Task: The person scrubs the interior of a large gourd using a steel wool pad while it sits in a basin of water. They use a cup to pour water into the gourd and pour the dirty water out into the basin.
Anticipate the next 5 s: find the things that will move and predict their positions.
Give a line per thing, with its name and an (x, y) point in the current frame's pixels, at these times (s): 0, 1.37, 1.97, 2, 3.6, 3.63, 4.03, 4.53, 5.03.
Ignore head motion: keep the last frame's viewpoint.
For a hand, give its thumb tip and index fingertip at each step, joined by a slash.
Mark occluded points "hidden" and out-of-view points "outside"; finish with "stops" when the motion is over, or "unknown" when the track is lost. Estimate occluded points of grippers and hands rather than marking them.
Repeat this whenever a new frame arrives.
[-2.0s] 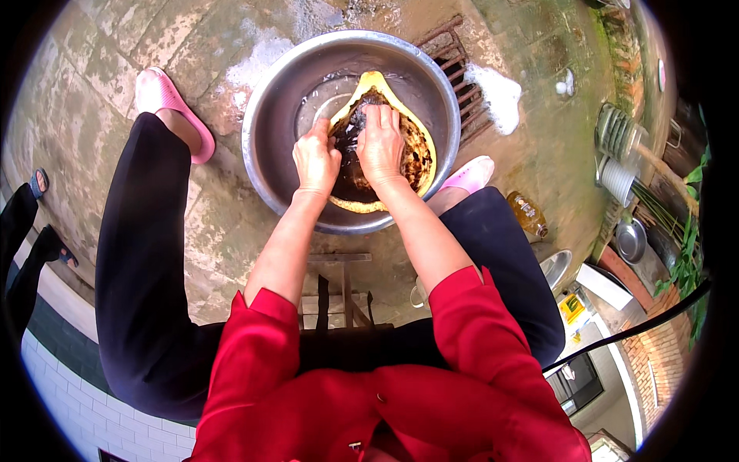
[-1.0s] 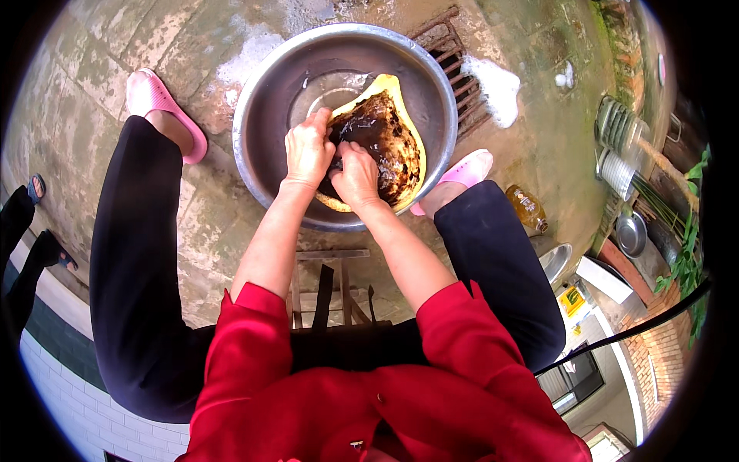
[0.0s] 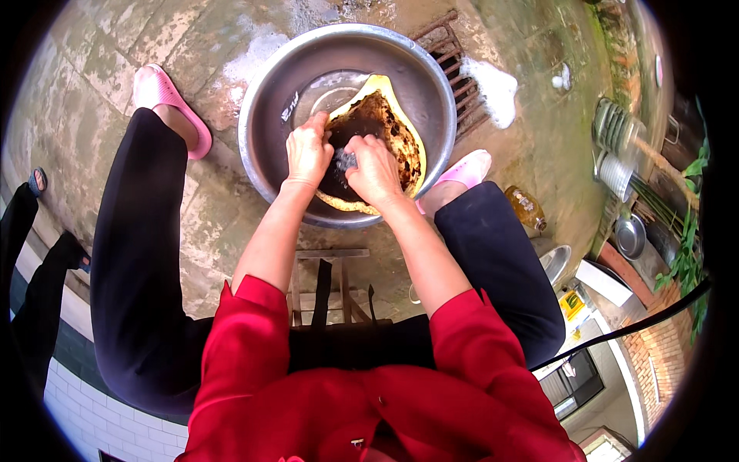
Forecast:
large yellow gourd half with dark interior: (369, 150) (368, 153) (367, 141) (367, 142) (363, 126) (363, 126) (396, 103) (401, 70) (407, 78)
gray steel wool pad: (346, 161) (326, 185) (348, 143) (346, 143) (397, 142) (395, 140) (503, 130) (497, 90) (503, 110)
left hand: (323, 136)/(328, 121) (323, 135)/(323, 125) (324, 121)/(317, 113) (318, 123)/(312, 116) (300, 141)/(304, 127) (302, 141)/(307, 126) (277, 104)/(277, 82) (252, 82)/(251, 42) (266, 90)/(247, 48)
right hand: (356, 166)/(355, 150) (330, 186)/(321, 172) (345, 156)/(348, 138) (343, 154)/(347, 137) (387, 156)/(400, 129) (391, 157)/(403, 130) (493, 161)/(509, 125) (478, 140)/(493, 92) (482, 145)/(508, 118)

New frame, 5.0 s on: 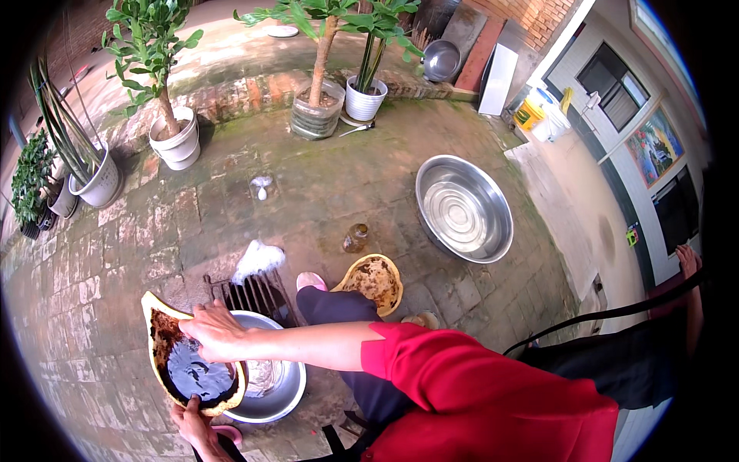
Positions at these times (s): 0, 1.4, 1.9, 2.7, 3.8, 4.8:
large yellow gourd half with dark interior: (194, 357) (186, 325) (187, 322) (191, 320) (189, 330) (207, 373)
gray steel wool pad: (191, 341) (198, 295) (200, 294) (201, 291) (199, 303) (198, 350)
left hand: (192, 396)/(180, 392) (187, 393)/(189, 388) (158, 372)/(168, 363) (168, 385)/(176, 377) (156, 376)/(176, 368) (177, 384)/(173, 384)
right hand: (207, 348)/(195, 337) (205, 301)/(196, 285) (207, 301)/(197, 286) (209, 299)/(198, 284) (210, 311)/(196, 296) (212, 354)/(198, 346)

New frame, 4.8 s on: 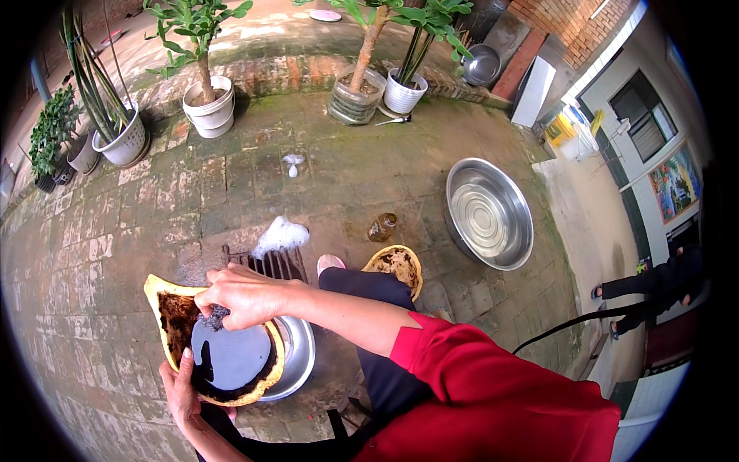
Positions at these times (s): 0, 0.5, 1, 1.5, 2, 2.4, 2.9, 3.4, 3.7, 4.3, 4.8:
large yellow gourd half with dark interior: (219, 342) (223, 347) (231, 357) (254, 345) (224, 331) (198, 335) (207, 337) (246, 347) (265, 346) (267, 346) (273, 341)
gray steel wool pad: (215, 316) (213, 324) (218, 332) (234, 323) (219, 280) (218, 298) (227, 299) (249, 292) (284, 313) (278, 350) (287, 330)
left hand: (184, 351)/(178, 349) (189, 353)/(182, 355) (198, 360)/(190, 359) (231, 363)/(229, 353) (216, 368)/(214, 359) (200, 370)/(200, 359) (195, 357)/(202, 355) (249, 372)/(246, 372) (267, 370)/(264, 370) (269, 370)/(264, 371) (273, 364)/(268, 365)
right hand: (229, 323)/(216, 313) (230, 329)/(216, 320) (235, 337)/(219, 329) (245, 323)/(226, 317) (222, 283)/(218, 271) (221, 298)/(217, 290) (226, 305)/(228, 288) (253, 301)/(250, 286) (283, 319)/(281, 304) (287, 349)/(275, 345) (290, 336)/(287, 332)

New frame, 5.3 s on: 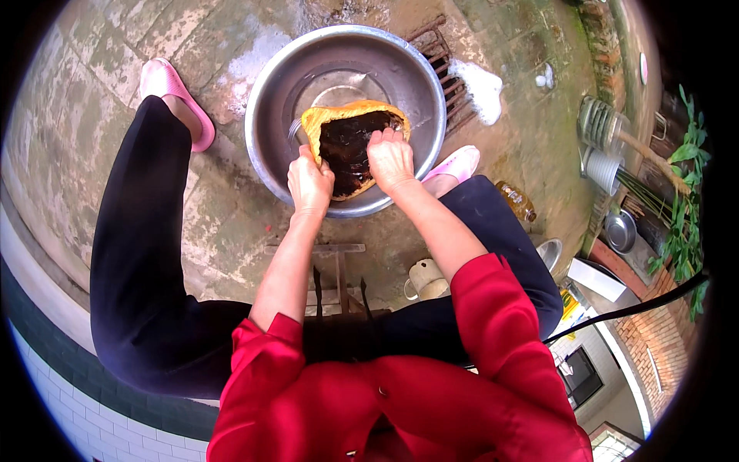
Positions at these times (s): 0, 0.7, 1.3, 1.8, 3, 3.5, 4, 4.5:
large yellow gourd half with dark interior: (353, 144) (349, 148) (345, 145) (346, 148) (363, 154) (366, 153) (365, 153) (359, 157)
gray steel wool pad: (387, 134) (341, 174) (346, 170) (342, 172) (375, 163) (364, 162) (369, 158) (350, 180)
right hand: (378, 151)/(379, 142) (333, 181)/(341, 176) (345, 174)/(351, 165) (344, 175)/(350, 165) (369, 175)/(372, 171) (360, 172)/(364, 166) (363, 171)/(365, 166) (341, 195)/(349, 189)

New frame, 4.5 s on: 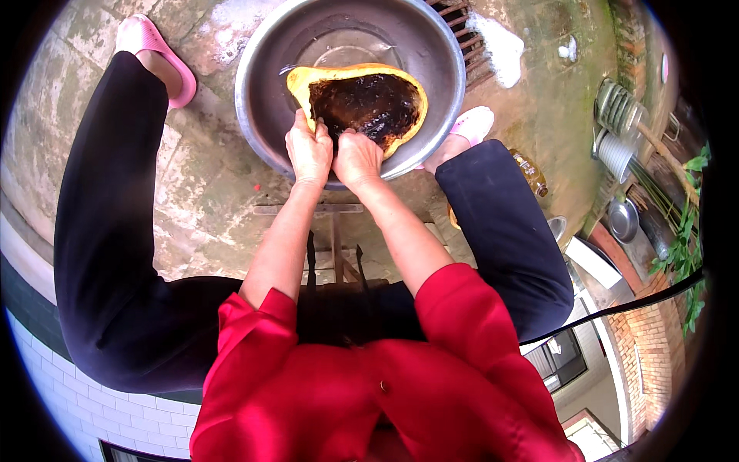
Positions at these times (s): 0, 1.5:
gray steel wool pad: (350, 135) (352, 119)
right hand: (339, 151)/(348, 146) (366, 121)/(364, 110)

